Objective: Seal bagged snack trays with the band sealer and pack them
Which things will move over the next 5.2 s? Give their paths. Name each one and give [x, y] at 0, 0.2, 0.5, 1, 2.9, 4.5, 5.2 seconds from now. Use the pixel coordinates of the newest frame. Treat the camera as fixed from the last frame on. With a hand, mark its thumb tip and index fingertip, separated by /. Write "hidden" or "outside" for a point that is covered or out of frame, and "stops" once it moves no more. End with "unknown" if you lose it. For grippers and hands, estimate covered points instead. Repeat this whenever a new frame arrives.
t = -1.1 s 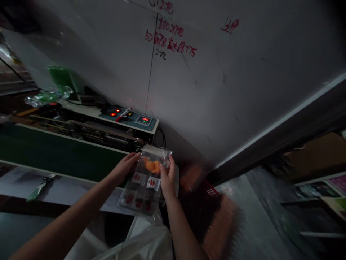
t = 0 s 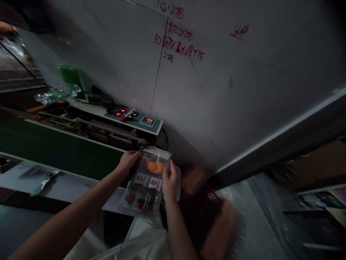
clear bagged snack tray: [148, 182] [146, 185] [147, 189] [145, 185] [93, 153] hidden hidden
clear bagged snack tray: hidden hidden hidden hidden hidden [149, 185] [124, 176]
left hand: [144, 153]/[141, 156] [146, 154]/[142, 157] [148, 156]/[144, 159] [146, 155]/[145, 157] [126, 170]/[123, 170] [150, 155]/[147, 156] [126, 146]/[126, 148]
right hand: [166, 168]/[171, 161] [169, 163]/[165, 163] [169, 161]/[166, 164] [168, 169]/[169, 162] [195, 194]/[193, 189] [169, 166]/[171, 158] [146, 154]/[151, 154]

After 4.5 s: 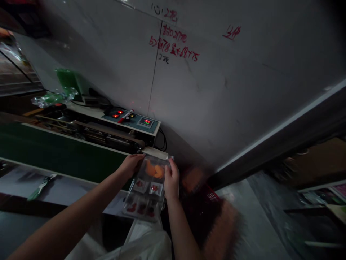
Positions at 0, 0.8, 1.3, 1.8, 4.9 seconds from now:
clear bagged snack tray: [148, 187] [123, 179] [91, 164] [91, 164] hidden
clear bagged snack tray: hidden hidden hidden [206, 197] [81, 156]
left hand: [148, 156]/[145, 157] [124, 148]/[124, 150] unknown
right hand: [167, 167]/[169, 159] [144, 156]/[149, 155] [193, 194]/[195, 187] [213, 187]/[213, 190] [204, 177]/[205, 181]

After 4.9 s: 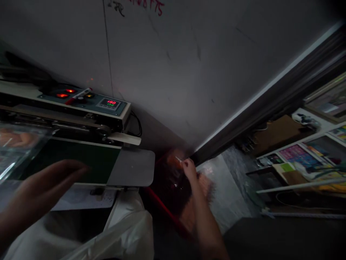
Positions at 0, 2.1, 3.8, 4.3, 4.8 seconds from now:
clear bagged snack tray: hidden hidden hidden [189, 180] [84, 179]
right hand: [181, 158]/[182, 161] [138, 154]/[143, 146] [176, 161]/[177, 162] [209, 154]/[211, 159] [137, 150]/[140, 144]

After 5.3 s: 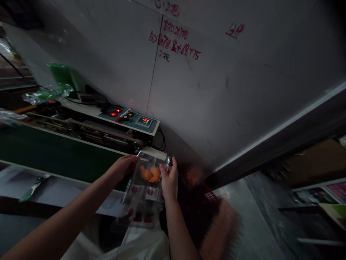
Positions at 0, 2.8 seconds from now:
clear bagged snack tray: [145, 189] [98, 148]
left hand: [142, 159]/[139, 159] [160, 180]/[160, 172]
right hand: [162, 165]/[172, 158] [223, 177]/[225, 178]

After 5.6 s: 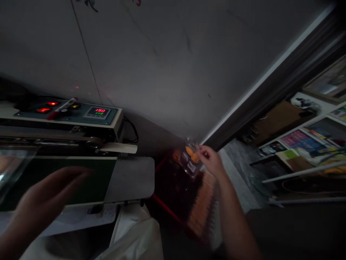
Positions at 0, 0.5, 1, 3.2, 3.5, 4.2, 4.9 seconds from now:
clear bagged snack tray: [190, 159] [128, 207] [124, 185] [41, 181] [41, 181] [41, 181] hidden
clear bagged snack tray: hidden hidden hidden hidden [189, 154] [115, 188] [116, 190]
right hand: [197, 152]/[199, 155] [152, 169]/[162, 171] [130, 165]/[146, 148] [183, 156]/[181, 156] [194, 145]/[195, 148] [137, 162]/[147, 149] [138, 163]/[139, 153]

